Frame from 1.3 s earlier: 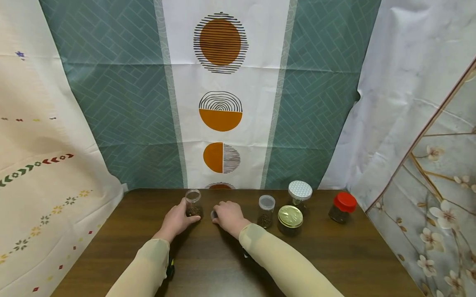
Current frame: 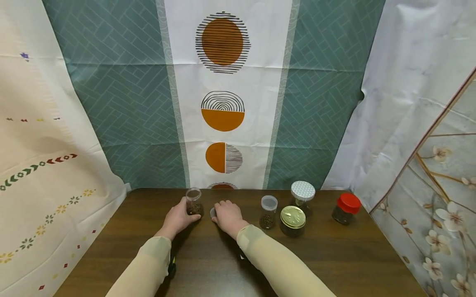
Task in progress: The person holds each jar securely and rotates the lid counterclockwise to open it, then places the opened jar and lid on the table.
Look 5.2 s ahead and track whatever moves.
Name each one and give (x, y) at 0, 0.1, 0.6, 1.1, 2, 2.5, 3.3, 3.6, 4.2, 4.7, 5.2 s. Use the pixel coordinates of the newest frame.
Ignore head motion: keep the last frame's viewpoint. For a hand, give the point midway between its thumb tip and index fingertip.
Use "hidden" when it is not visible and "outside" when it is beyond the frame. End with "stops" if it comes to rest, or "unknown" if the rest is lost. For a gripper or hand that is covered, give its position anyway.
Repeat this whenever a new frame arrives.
left hand: (193, 210) (193, 210) (191, 206) (186, 213) (198, 228) (209, 229) (223, 228) (231, 226) (246, 221) (254, 217) (257, 214)
right hand: (212, 214) (212, 214) (210, 213) (213, 216) (221, 232) (237, 237) (260, 241) (268, 238) (280, 234) (286, 232) (286, 231)

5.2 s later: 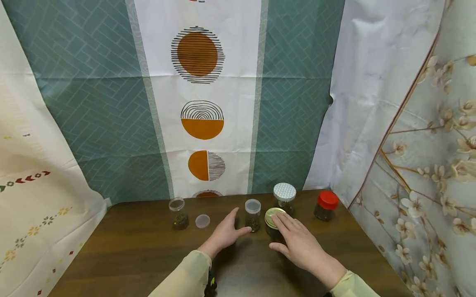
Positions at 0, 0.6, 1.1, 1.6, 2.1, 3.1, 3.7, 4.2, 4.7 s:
tall clear jar with dark contents: (253, 219) (253, 217) (252, 217) (251, 219) (246, 222) (231, 232) (228, 240) (226, 247) (225, 250)
small clear plastic lid: (253, 206) (253, 206) (253, 205) (252, 207) (249, 210) (239, 225) (237, 232) (236, 240) (234, 243)
left hand: (242, 218) (248, 217) (253, 218) (252, 222) (246, 227) (229, 237) (226, 245) (223, 252) (221, 256)
right hand: (269, 231) (273, 228) (274, 229) (272, 230) (264, 229) (247, 231) (241, 233) (231, 235) (229, 243)

